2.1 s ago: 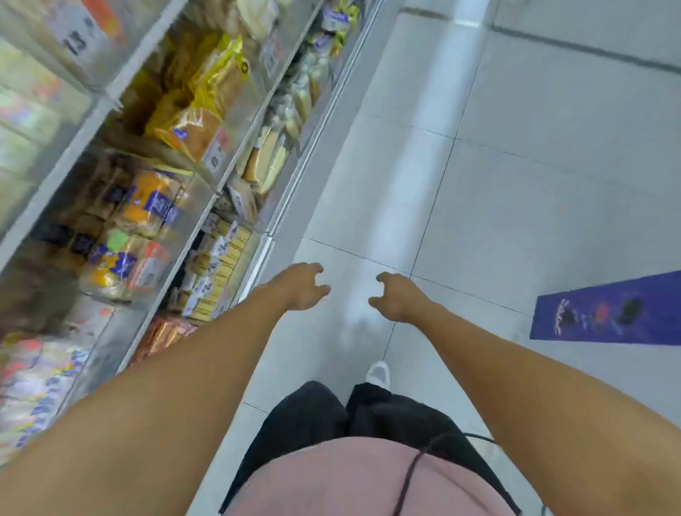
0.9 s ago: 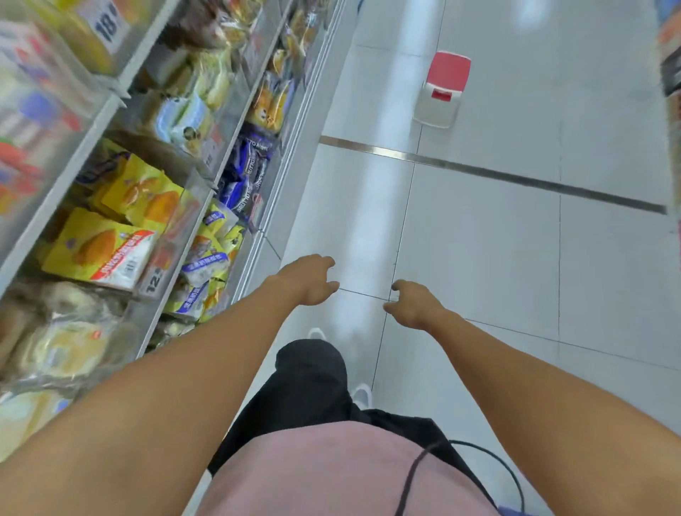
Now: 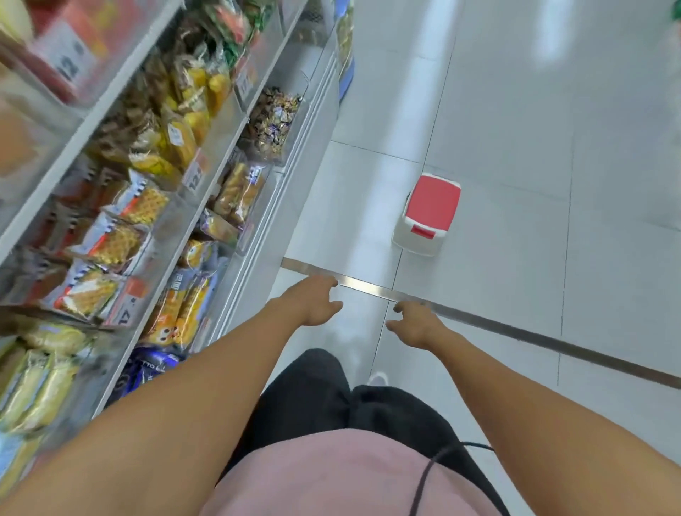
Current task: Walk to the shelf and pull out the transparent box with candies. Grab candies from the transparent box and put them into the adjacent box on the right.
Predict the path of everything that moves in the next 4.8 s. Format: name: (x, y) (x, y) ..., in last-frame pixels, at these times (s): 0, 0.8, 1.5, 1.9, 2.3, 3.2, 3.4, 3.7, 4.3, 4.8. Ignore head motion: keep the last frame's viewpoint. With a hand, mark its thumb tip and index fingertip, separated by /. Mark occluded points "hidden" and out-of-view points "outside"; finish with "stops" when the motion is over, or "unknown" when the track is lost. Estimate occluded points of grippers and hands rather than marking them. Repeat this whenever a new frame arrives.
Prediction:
transparent box of mixed candies: (275, 122) (275, 122) (275, 122) (275, 122) (268, 110) (283, 109) (289, 113) stops
left hand: (340, 300)/(333, 279) (322, 104)/(313, 104) (309, 73)/(298, 82) (319, 75)/(307, 81) (300, 102)/(298, 107) (307, 106)/(309, 112) (313, 111)/(314, 113) (329, 71)/(318, 60) (319, 84)/(322, 67) (325, 89)/(318, 82)
right hand: (389, 322)/(397, 308) (366, 98)/(367, 100) (328, 55)/(324, 61) (324, 64)/(316, 67) (302, 94)/(302, 97) (311, 102)/(315, 102) (317, 105)/(318, 108) (316, 63)/(309, 55) (326, 65)/(326, 66) (327, 64)/(321, 57)

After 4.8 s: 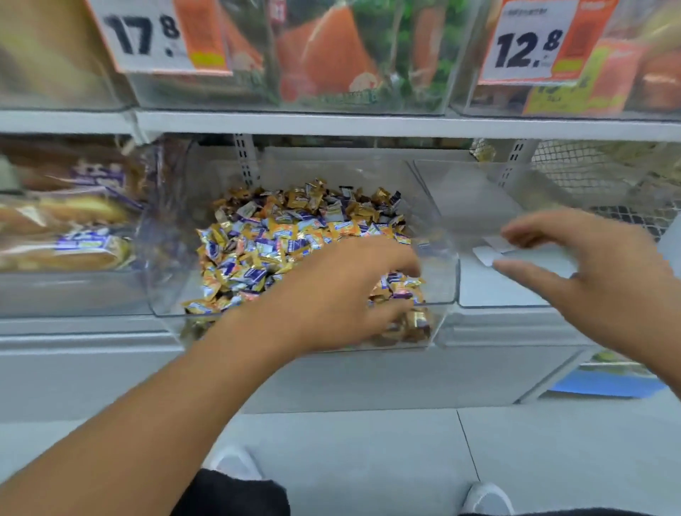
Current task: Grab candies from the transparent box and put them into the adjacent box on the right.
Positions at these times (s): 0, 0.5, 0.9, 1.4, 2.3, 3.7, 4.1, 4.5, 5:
handful of gold-wrapped candies: hidden hidden hidden (346, 285) (341, 254) hidden (377, 190) (540, 252) (515, 277)
handful of gold-wrapped candies: hidden hidden hidden hidden hidden hidden (318, 203) (505, 207) (514, 252)
left hand: (412, 303)/(418, 273) (312, 316)/(312, 311) (307, 282)/(298, 274) (298, 275)/(298, 272) (320, 260)/(318, 236) (336, 248)/(325, 237) (321, 198)/(322, 223) (512, 206)/(488, 225) (487, 206)/(495, 202)
right hand: (497, 262)/(501, 234) (345, 315)/(367, 319) (329, 299)/(352, 295) (349, 297)/(356, 287) (334, 274)/(330, 257) (344, 244)/(358, 237) (356, 209)/(372, 212) (514, 240)/(510, 243) (543, 184)/(509, 215)

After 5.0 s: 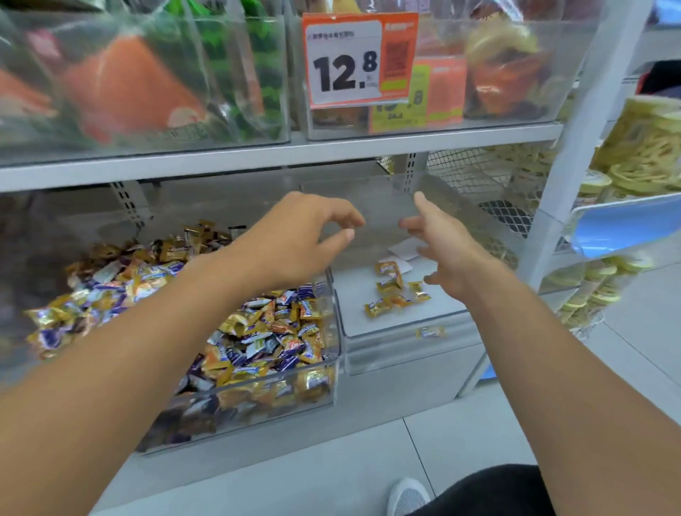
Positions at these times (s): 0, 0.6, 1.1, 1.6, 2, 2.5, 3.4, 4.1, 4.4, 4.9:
handful of gold-wrapped candies: hidden hidden (228, 284) (229, 284) (229, 284) (251, 275) (251, 265) (239, 276) (227, 264) (329, 204)
handful of gold-wrapped candies: hidden hidden hidden (135, 308) (137, 283) (184, 339) (191, 339) (137, 279) (181, 299) (194, 242)
left hand: (353, 228)/(364, 222) (211, 350)/(215, 325) (165, 389)/(167, 339) (128, 317)/(145, 299) (135, 259)/(148, 276) (208, 383)/(225, 353) (213, 370)/(219, 346) (148, 272)/(165, 272) (198, 314)/(203, 293) (195, 244)/(202, 260)
right hand: (411, 195)/(393, 227) (266, 347)/(267, 319) (223, 279)/(215, 279) (225, 329)/(226, 306) (222, 278)/(239, 296) (248, 268)/(241, 282) (238, 265)/(256, 287) (226, 286)/(249, 289) (206, 262)/(232, 283) (302, 193)/(312, 221)

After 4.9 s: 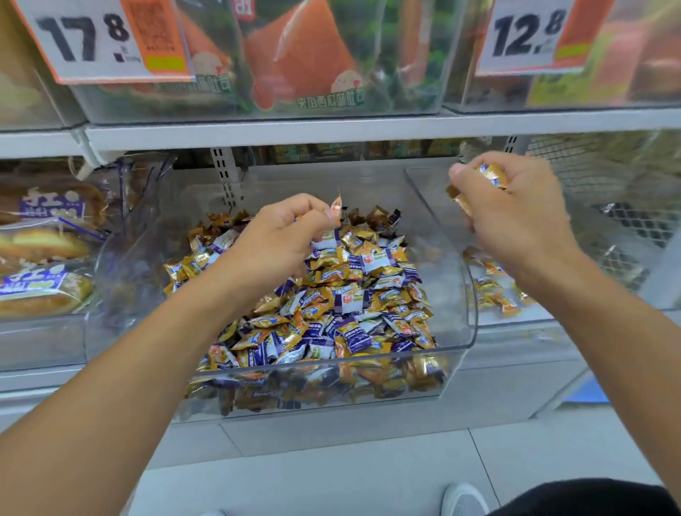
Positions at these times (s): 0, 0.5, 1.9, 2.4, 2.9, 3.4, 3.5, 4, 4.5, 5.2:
handful of gold-wrapped candies: (481, 181) (556, 262) hidden hidden hidden hidden hidden hidden hidden hidden
handful of gold-wrapped candies: (334, 211) (513, 227) hidden hidden hidden hidden hidden hidden hidden hidden
handful of gold-wrapped candies: hidden hidden (314, 256) (334, 266) (335, 264) (335, 262) (337, 261) (289, 313) (335, 260) (386, 229)
handful of gold-wrapped candies: hidden hidden (273, 235) (242, 246) (247, 279) (241, 251) (238, 243) (214, 231) (244, 235) (288, 241)
left hand: (334, 213)/(339, 229) (527, 243)/(520, 228) (289, 235)/(289, 246) (286, 252)/(274, 255) (275, 306)/(272, 293) (253, 227)/(265, 236) (248, 222)/(268, 227) (254, 225)/(249, 239) (260, 308)/(257, 300) (289, 215)/(298, 224)
right hand: (452, 167)/(456, 198) (595, 204)/(544, 232) (318, 231)/(350, 253) (335, 269)/(370, 277) (307, 307)/(323, 307) (338, 241)/(334, 258) (349, 234)/(334, 247) (267, 333)/(275, 315) (325, 213)/(338, 240) (360, 229)/(380, 246)

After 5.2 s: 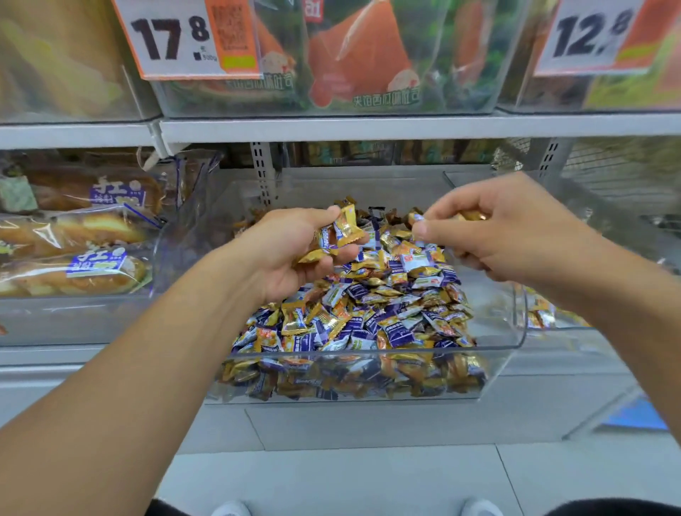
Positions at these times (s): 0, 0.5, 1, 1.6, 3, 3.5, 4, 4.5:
handful of gold-wrapped candies: (452, 217) (645, 258) (594, 288) hidden hidden hidden hidden hidden
handful of gold-wrapped candies: (335, 234) (544, 210) (563, 271) hidden hidden hidden hidden hidden
handful of gold-wrapped candies: hidden hidden hidden hidden hidden hidden (382, 243) (407, 228)
left hand: (336, 209)/(343, 219) (551, 189)/(546, 200) (499, 209)/(512, 210) (323, 271)/(330, 243) (351, 269)/(352, 253) (365, 286)/(347, 293) (370, 289)/(368, 286) (373, 275)/(371, 248)
right hand: (412, 223)/(429, 241) (639, 219)/(576, 237) (643, 165)/(575, 193) (370, 294)/(377, 272) (369, 230)/(383, 244) (376, 271)/(387, 273) (376, 248)/(391, 250) (383, 226)/(391, 247)

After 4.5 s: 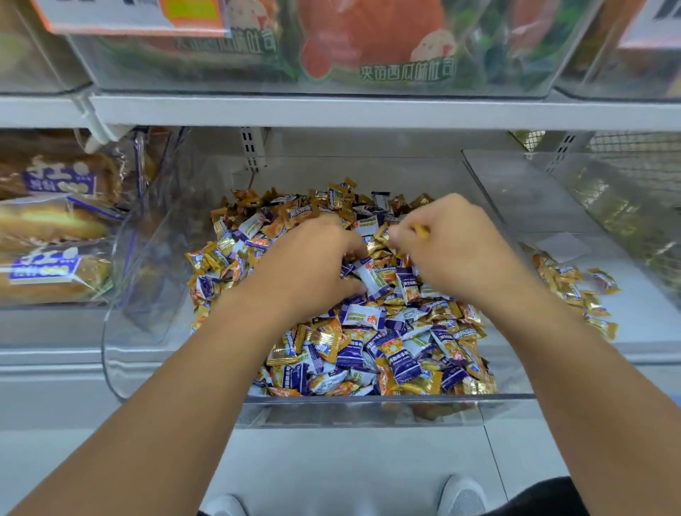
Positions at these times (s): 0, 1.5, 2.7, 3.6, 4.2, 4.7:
handful of gold-wrapped candies: (417, 231) hidden (644, 273) hidden hidden hidden
handful of gold-wrapped candies: hidden (303, 220) (593, 233) hidden hidden hidden
left hand: (373, 282)/(372, 248) (340, 223)/(322, 217) (611, 223)/(620, 229) (357, 294)/(350, 247) (359, 273)/(350, 269) (362, 269)/(354, 270)
right hand: (388, 228)/(396, 253) (404, 257)/(410, 230) outside/(618, 251) (403, 285)/(415, 264) (380, 299)/(409, 289) (380, 256)/(362, 252)

